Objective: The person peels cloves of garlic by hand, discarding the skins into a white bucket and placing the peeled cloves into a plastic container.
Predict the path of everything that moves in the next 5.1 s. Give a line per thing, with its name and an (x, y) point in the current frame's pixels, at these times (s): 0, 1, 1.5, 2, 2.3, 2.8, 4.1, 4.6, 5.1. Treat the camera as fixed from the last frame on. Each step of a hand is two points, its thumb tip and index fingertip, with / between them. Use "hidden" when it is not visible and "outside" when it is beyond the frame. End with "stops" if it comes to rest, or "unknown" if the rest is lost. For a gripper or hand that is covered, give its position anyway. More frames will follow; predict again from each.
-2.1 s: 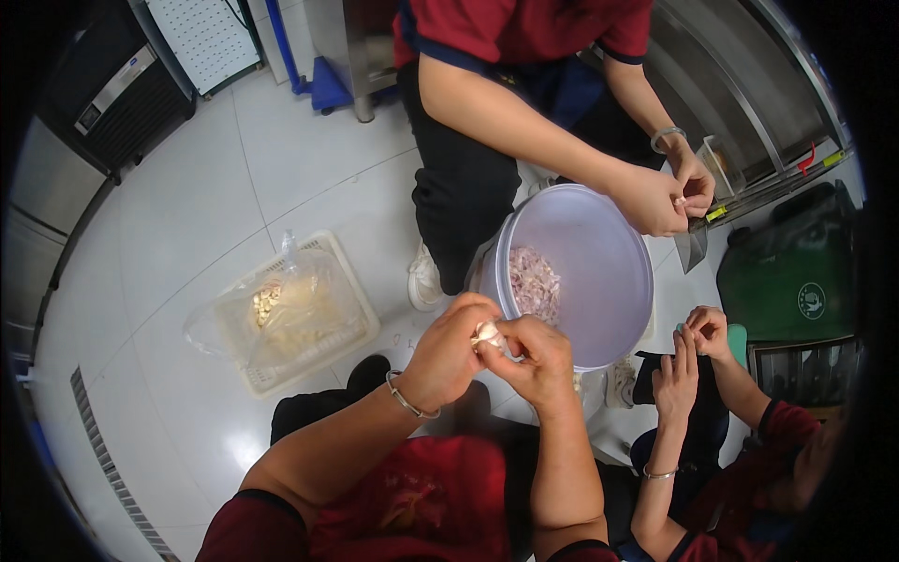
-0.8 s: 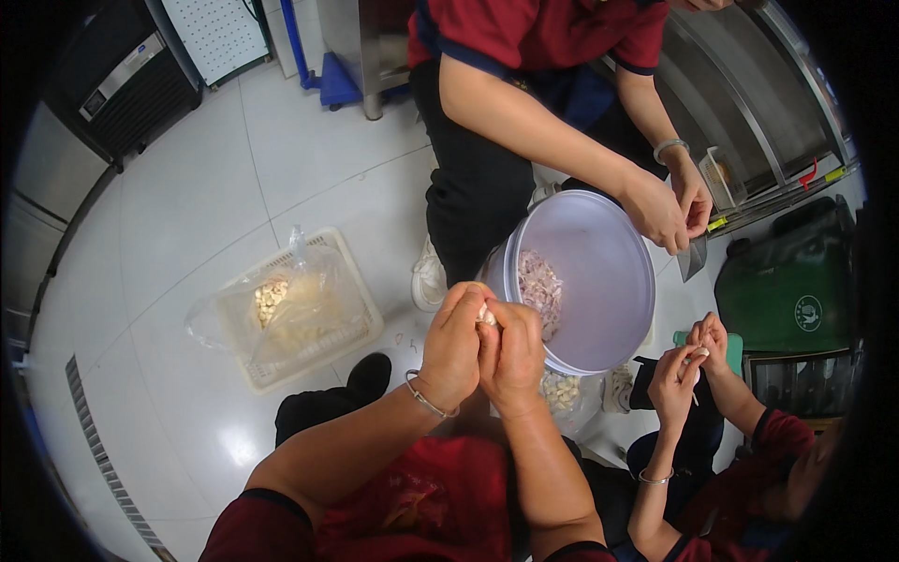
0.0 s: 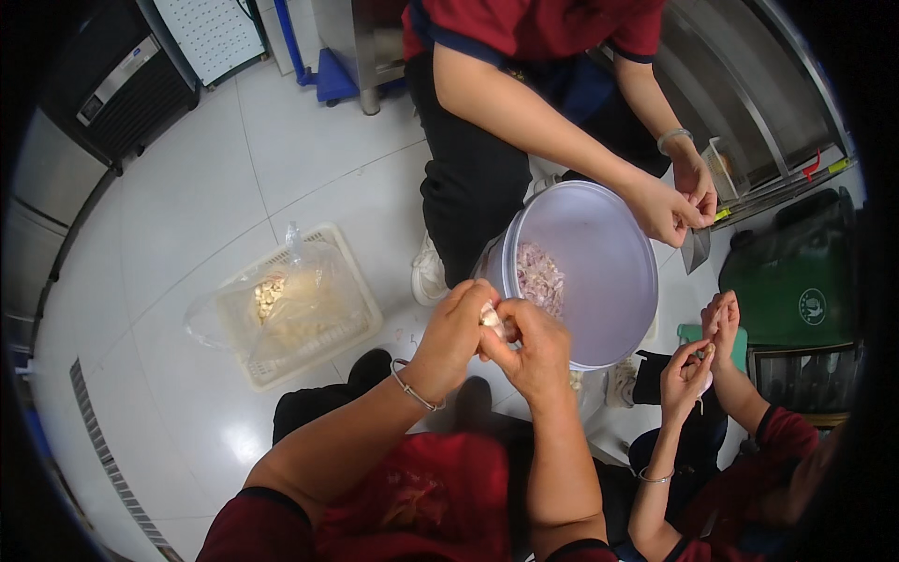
garlic bulb: (492, 319) (510, 331) (510, 328) (509, 332) (495, 336) (491, 348) (491, 351) (491, 361) (491, 350)
garlic clove: hidden hidden hidden hidden (535, 308) (526, 311) (514, 327) (526, 334) (518, 316)
small metal knife: hidden hidden hidden hidden hidden hidden (542, 347) (567, 322) (608, 311)
left hand: (483, 289)/(497, 302) (492, 284)/(509, 314) (498, 294)/(509, 307) (496, 297)/(511, 307) (500, 295)/(512, 313) (517, 305)/(525, 312) (513, 304)/(512, 316) (522, 319)/(529, 332) (511, 305)/(523, 302)
right hand: (480, 333)/(502, 315) (528, 318)/(517, 322) (534, 304)/(518, 313) (547, 304)/(537, 307) (552, 301)/(536, 293) (519, 320)/(523, 302) (524, 329)/(529, 328) (550, 311)/(551, 310) (600, 297)/(600, 293)

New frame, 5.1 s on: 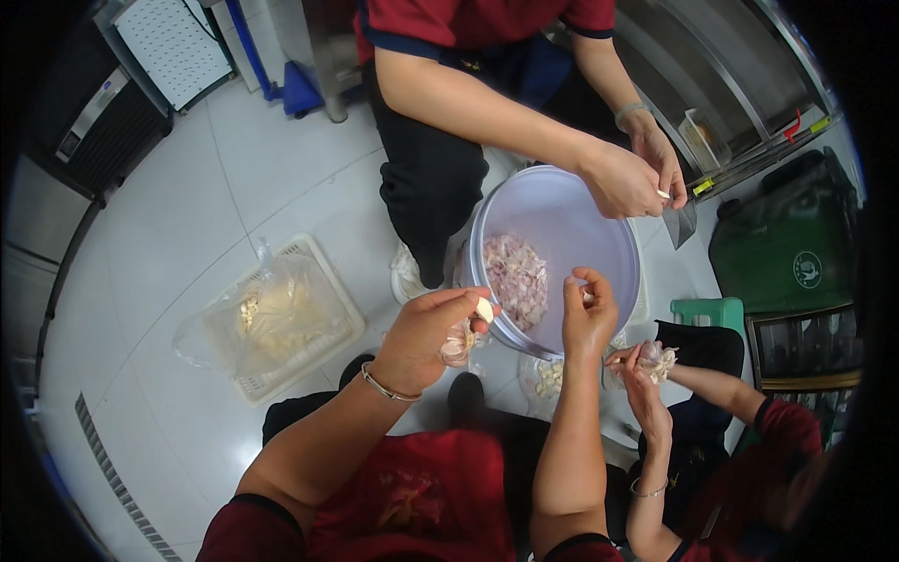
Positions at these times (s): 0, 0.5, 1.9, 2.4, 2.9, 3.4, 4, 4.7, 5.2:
garlic bulb: (458, 346) (451, 342) (468, 363) (477, 338) (471, 361) (476, 355) (471, 353) (457, 341) (471, 355)
garlic clove: (483, 309) (479, 304) (506, 318) (501, 328) (511, 322) (505, 317) (497, 304) (484, 300) (405, 275)
small metal knife: (583, 295) (494, 324) (576, 307) (539, 322) hidden hidden hidden (582, 296) (518, 283)
left hand: (473, 298)/(487, 294) (466, 293)/(479, 285) (501, 323)/(506, 311) (502, 336)/(501, 301) (507, 327)/(513, 299) (500, 322)/(505, 311) (495, 308)/(508, 297) (466, 295)/(478, 289) (481, 304)/(490, 296)
right hand: (572, 281)/(573, 277) (493, 322)/(494, 308) (560, 287)/(558, 289) (518, 313)/(515, 318) (528, 305)/(518, 313) (523, 301)/(512, 310) (523, 294)/(510, 302) (569, 277)/(573, 276) (500, 307)/(493, 305)

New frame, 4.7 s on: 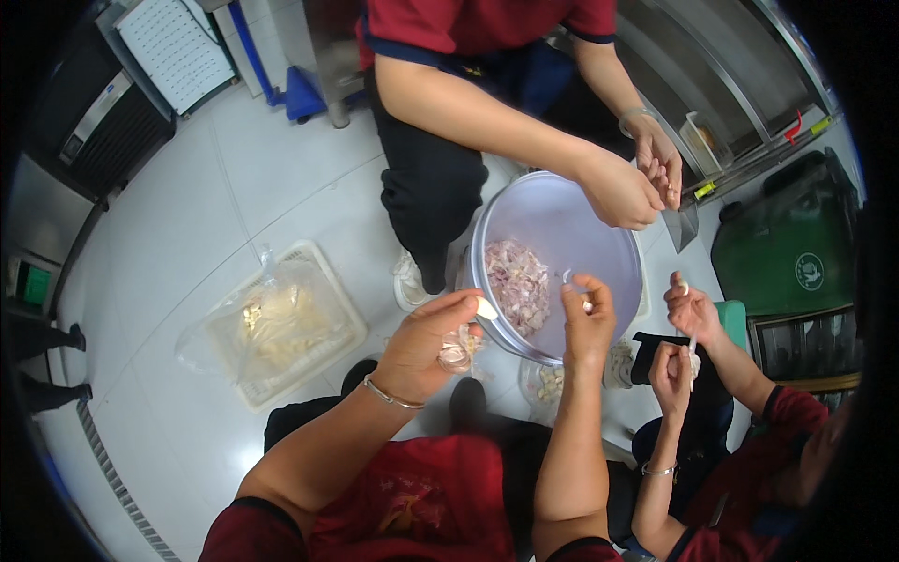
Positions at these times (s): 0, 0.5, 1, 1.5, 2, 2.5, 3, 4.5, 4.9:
garlic bulb: (458, 348) (472, 362) (466, 361) (459, 360) (451, 359) (448, 361) (444, 353) (465, 375) (466, 374)
garlic clove: (485, 308) (406, 282) (313, 252) hidden hidden hidden hidden hidden hidden
garlic clove: hidden hidden hidden hidden hidden hidden (470, 307) (501, 338) (500, 328)
small metal knife: (583, 303) (519, 290) (419, 270) (288, 244) (484, 302) (482, 316) (480, 328) hidden hidden
left hand: (467, 302)/(479, 296) (482, 312)/(491, 304) (479, 309)/(480, 310) (474, 312)/(480, 310) (463, 302)/(483, 305) (472, 309)/(489, 305) (461, 303)/(477, 300) (502, 332)/(513, 340) (497, 336)/(499, 323)
right hand: (571, 284)/(574, 284) (501, 314)/(494, 312) (316, 243)/(319, 244) (278, 250)/(271, 244) (507, 295)/(491, 268) (484, 309)/(466, 277) (481, 327)/(483, 313) (528, 308)/(534, 309) (511, 314)/(508, 311)

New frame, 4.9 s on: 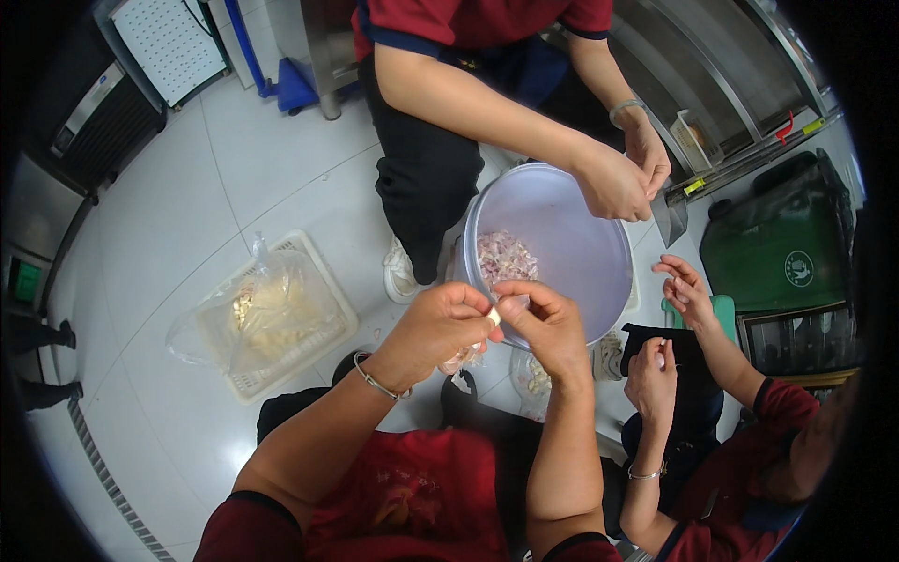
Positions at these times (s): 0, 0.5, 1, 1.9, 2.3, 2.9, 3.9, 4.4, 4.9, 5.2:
garlic bulb: (461, 360) (460, 322) (454, 333) (444, 352) hidden hidden (448, 305) (471, 316) (464, 322) (459, 326)
garlic clove: (494, 315) (498, 315) (488, 304) (477, 310) (488, 310) hidden hidden hidden hidden hidden
left hand: (491, 322)/(493, 310) (496, 320)/(497, 308) (494, 314)/(492, 300) (474, 314)/(477, 304) (487, 308)/(490, 294) (481, 305)/(487, 300) (429, 274)/(451, 280) (448, 276)/(471, 284) (457, 277)/(466, 303) (449, 274)/(461, 299)
right hand: (505, 301)/(501, 298) (513, 297)/(507, 302) (509, 295)/(503, 302) (567, 276)/(564, 275) (510, 280)/(482, 288) (321, 233)/(321, 237) (494, 323)/(498, 303) (462, 331)/(475, 312) (457, 324)/(464, 324) (474, 311)/(473, 317)

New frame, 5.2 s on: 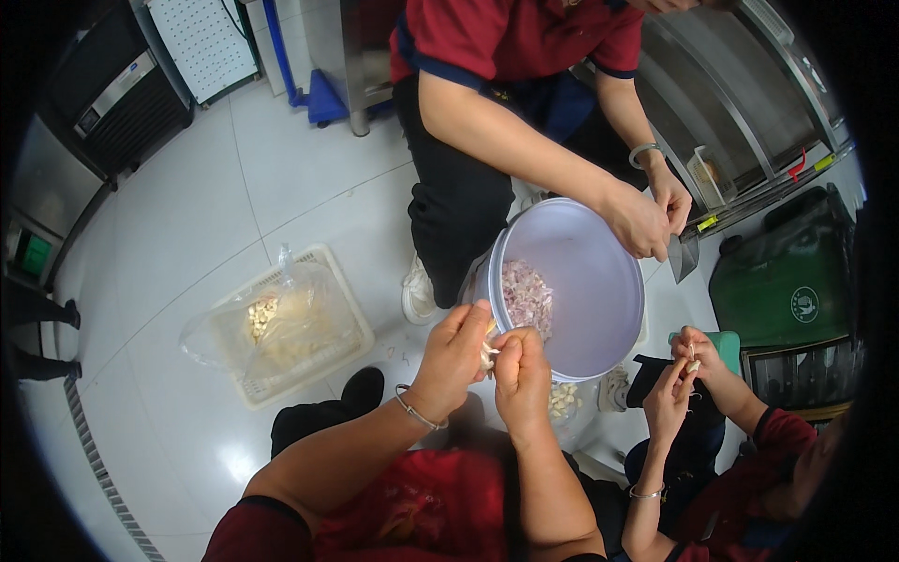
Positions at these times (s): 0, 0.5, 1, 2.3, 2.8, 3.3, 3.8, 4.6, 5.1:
left hand: (482, 302)/(491, 326) (472, 306)/(488, 311) (489, 319)/(502, 317) (517, 496)/(512, 490) (466, 495)/(473, 484) (403, 506)/(420, 500) (411, 523)/(422, 511) (414, 553)/(417, 549) (412, 555)/(415, 552)
right hand: (503, 338)/(501, 344) (522, 330)/(510, 325) (549, 323)/(537, 309) (553, 357)/(555, 351) (581, 402)/(580, 397) (494, 527)/(492, 525) (466, 532)/(465, 533) (509, 547)/(507, 546) (499, 535)/(497, 532)

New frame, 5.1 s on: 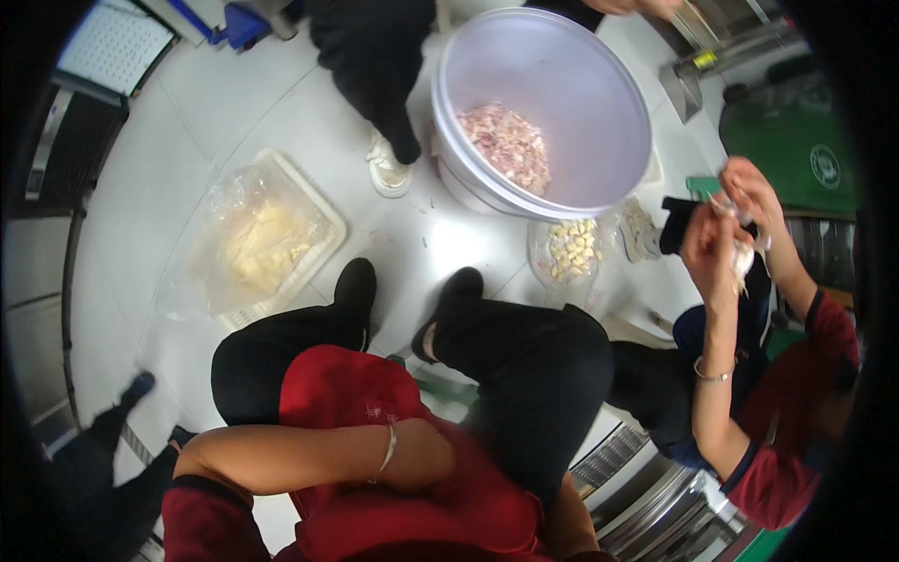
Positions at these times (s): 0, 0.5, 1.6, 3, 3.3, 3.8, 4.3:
garlic bulb: hidden hidden (427, 197) (470, 163) (448, 148) (470, 180) (445, 170)
left hand: (425, 478)/(430, 473) (415, 486)/(425, 480) (398, 135)/(433, 165) (445, 130)/(461, 154) (424, 120)/(456, 123) (441, 132)/(460, 146) (423, 123)/(446, 139)
right hand: (534, 427)/(532, 424) (539, 412)/(535, 408) (483, 181)/(476, 172) (475, 160)/(483, 155) (460, 171)/(471, 143) (453, 186)/(463, 165) (502, 129)/(480, 136)

